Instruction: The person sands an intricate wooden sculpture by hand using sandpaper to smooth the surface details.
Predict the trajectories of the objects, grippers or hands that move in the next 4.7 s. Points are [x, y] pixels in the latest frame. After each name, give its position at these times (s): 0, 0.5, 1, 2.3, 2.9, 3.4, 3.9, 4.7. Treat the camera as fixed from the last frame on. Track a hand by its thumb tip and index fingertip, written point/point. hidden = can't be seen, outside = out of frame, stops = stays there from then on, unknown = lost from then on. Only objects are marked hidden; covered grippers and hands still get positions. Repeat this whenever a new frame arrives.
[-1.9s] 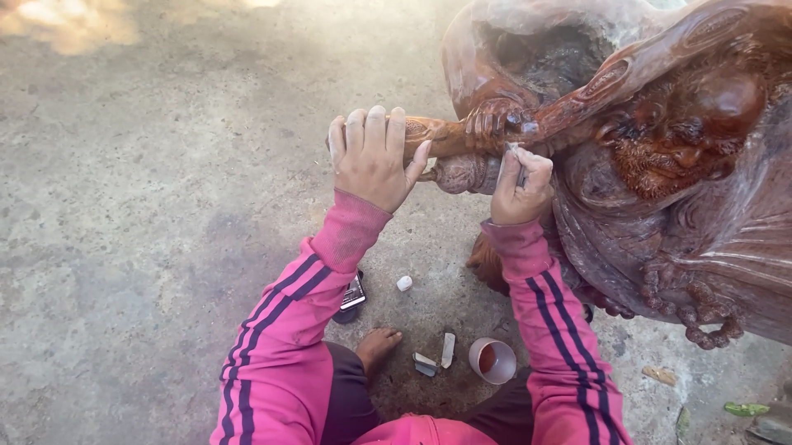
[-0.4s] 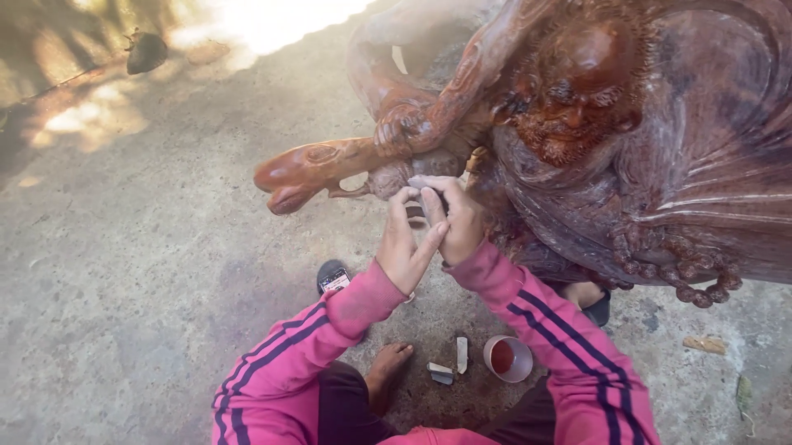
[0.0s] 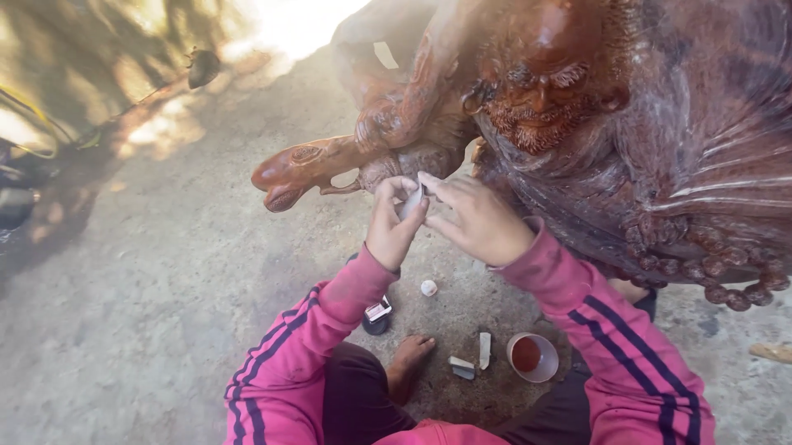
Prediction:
small folded piece of sandpaper: [411, 201] [401, 154] [406, 148] [419, 134] [401, 141] [406, 141] [416, 136] hidden
left hand: [424, 198]/[412, 186] [401, 158]/[396, 152] [400, 146]/[399, 151] [401, 131]/[398, 140] [394, 139]/[389, 138] [408, 136]/[398, 139] [424, 130]/[408, 131] unknown
right hand: [426, 219]/[421, 177] [528, 106]/[527, 90] [524, 115]/[508, 105] [507, 123]/[496, 106] unknown

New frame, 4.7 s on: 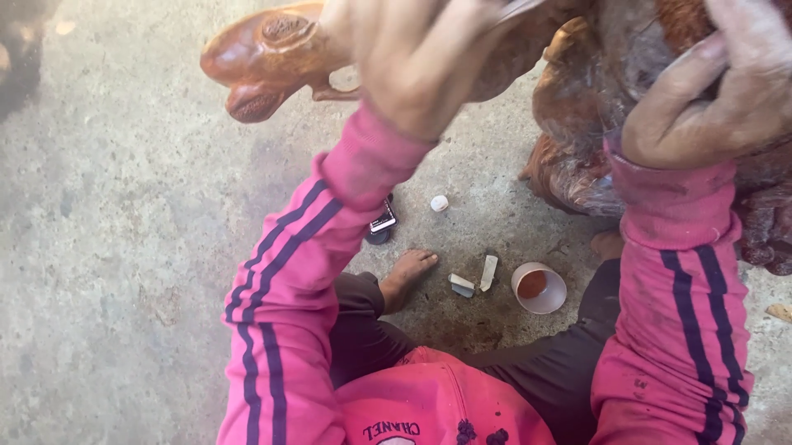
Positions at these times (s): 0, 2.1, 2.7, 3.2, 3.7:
right hand: [722, 35]/outside [725, 25]/outside [711, 23]/outside [717, 31]/outside [721, 33]/outside

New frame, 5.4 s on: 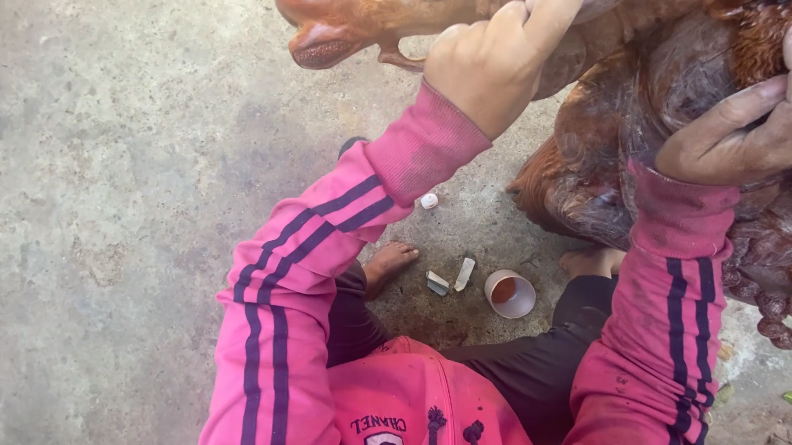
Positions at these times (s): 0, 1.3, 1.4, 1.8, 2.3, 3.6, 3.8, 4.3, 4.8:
left hand: [535, 29]/outside outside outside [500, 56]/[483, 53] outside outside outside [495, 19]/outside [503, 97]/[502, 73]

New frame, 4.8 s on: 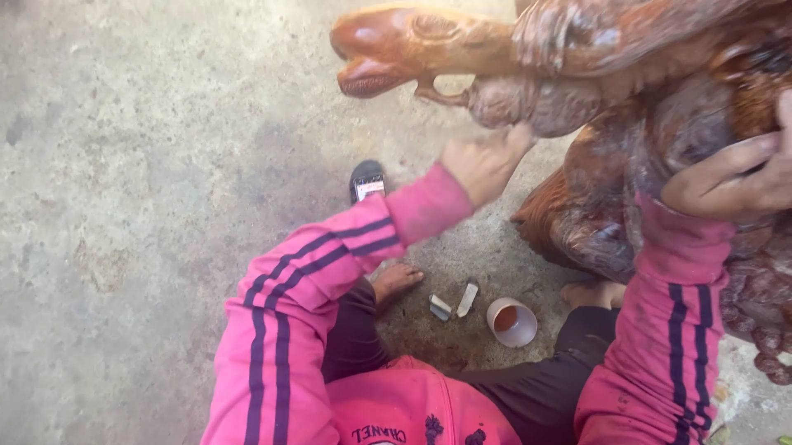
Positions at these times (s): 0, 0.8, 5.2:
left hand: [513, 133]/[513, 111] [482, 167]/[465, 158] [419, 74]/[402, 67]
right hand: [772, 139]/outside [771, 140]/[752, 108] outside

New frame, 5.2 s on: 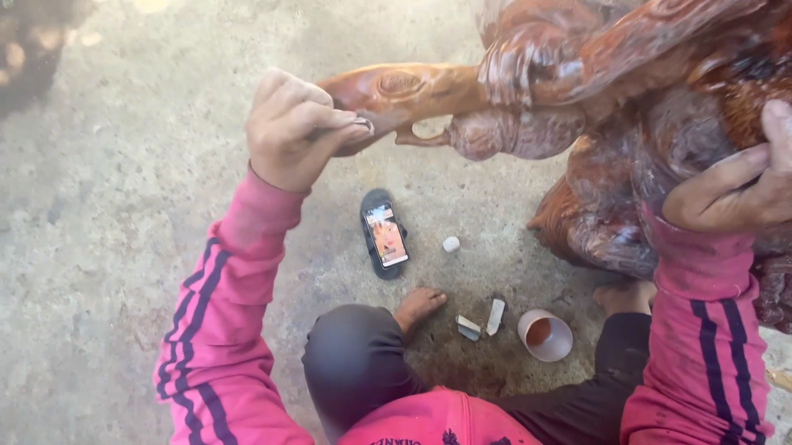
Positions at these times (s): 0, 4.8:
smartphone with lit screen: [385, 235] [307, 241]
dark sandal: [384, 235] [305, 235]
left hand: [373, 121]/[354, 120] [324, 269]/[296, 277]

